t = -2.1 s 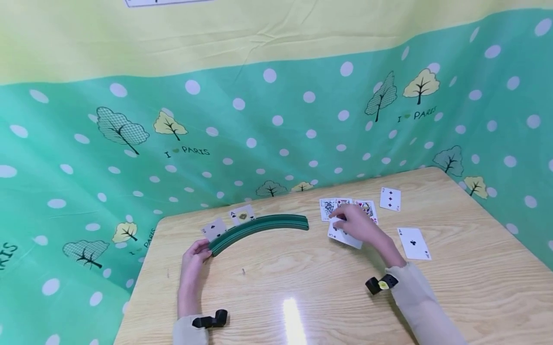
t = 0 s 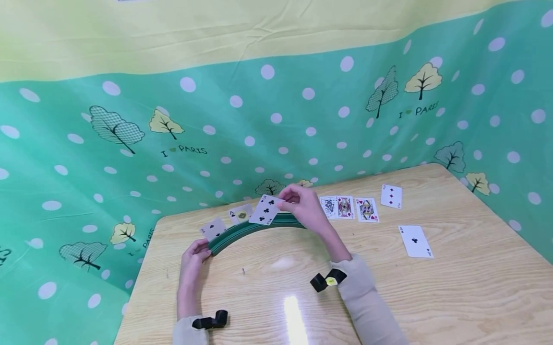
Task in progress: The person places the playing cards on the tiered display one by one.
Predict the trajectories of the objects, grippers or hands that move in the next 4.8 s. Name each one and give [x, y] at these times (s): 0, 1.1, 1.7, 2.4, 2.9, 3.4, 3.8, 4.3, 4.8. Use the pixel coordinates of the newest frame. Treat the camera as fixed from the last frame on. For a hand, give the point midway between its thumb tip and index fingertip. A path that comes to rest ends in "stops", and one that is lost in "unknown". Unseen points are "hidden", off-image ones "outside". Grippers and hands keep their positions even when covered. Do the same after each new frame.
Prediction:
three of clubs playing card: [266, 210] [237, 227] [232, 236] [229, 238] [227, 238] [228, 237] [227, 234] [226, 236] [223, 240]
right hand: [274, 204] [239, 222] [233, 231] [229, 234] [228, 233] [229, 232] [229, 231] [228, 234] [225, 237]

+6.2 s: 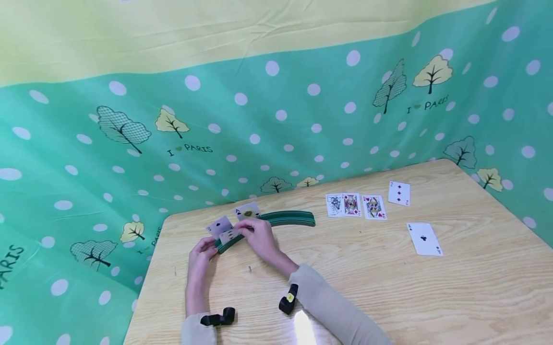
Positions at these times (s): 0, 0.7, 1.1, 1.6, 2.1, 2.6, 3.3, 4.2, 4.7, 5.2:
ace of clubs playing card: [424, 239] [424, 239] [424, 239] [424, 239] [424, 239] [424, 239] [422, 230] [392, 197] [374, 193] [354, 191]
right hand: [231, 229] [233, 225] [269, 212] [334, 199] [397, 202] [427, 224] [425, 218] [396, 180] [377, 176] [357, 174]

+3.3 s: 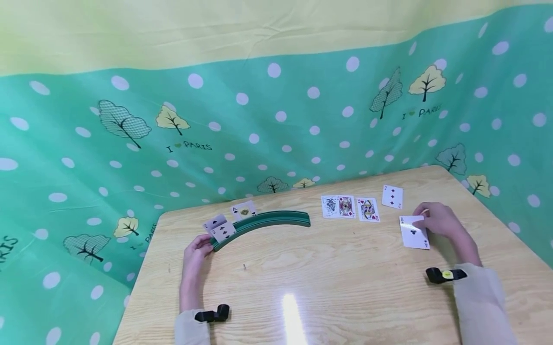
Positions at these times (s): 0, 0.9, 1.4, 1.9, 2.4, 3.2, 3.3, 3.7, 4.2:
ace of clubs playing card: [414, 232] [386, 199] [369, 195] [350, 191] [332, 191] [304, 193] [302, 192] [290, 193] [277, 199]
right hand: [416, 221] [390, 183] [372, 178] [353, 176] [336, 177] [309, 182] [307, 183] [294, 187] [281, 193]

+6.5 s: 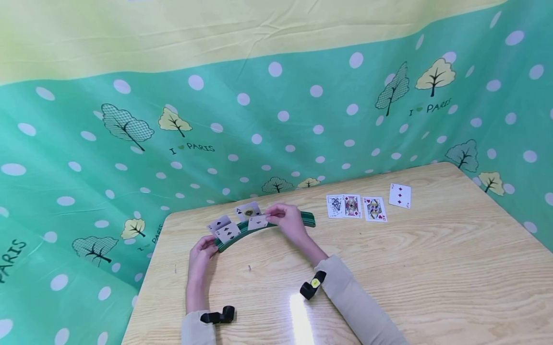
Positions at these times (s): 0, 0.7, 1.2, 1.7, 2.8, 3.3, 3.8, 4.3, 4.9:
right hand: [262, 217] [261, 218] [259, 221] [258, 221] [256, 223] [270, 204] [318, 189] [334, 205] [332, 208]

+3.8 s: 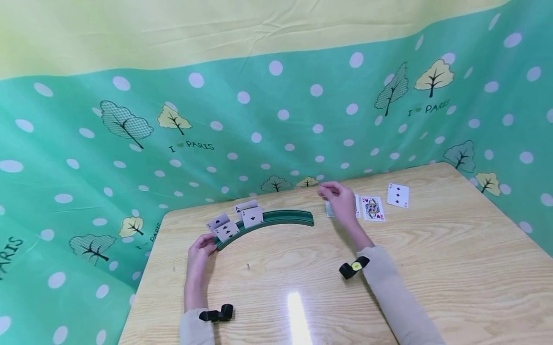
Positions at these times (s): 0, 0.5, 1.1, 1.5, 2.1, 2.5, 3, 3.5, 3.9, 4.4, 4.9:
joker playing card: [331, 208] [335, 205] [335, 204] [335, 207] [332, 213] [333, 213] [329, 216] [327, 214] [347, 186] [354, 185] [351, 180]
right hand: [317, 188] [333, 205] [331, 207] [329, 209] [326, 210] [331, 212] [331, 219] [334, 219] [347, 195] [353, 193] [352, 182]

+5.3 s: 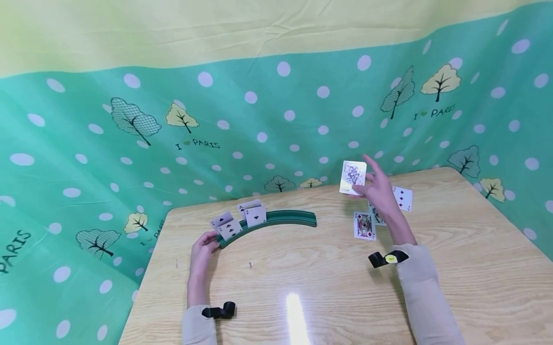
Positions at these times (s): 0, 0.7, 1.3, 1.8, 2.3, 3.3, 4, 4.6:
joker playing card: [353, 177] [340, 173] [320, 181] [300, 191] [285, 197] [273, 203] stops
right hand: [358, 171] [344, 163] [324, 171] [302, 183] [287, 191] [268, 202] [261, 202] [273, 203]

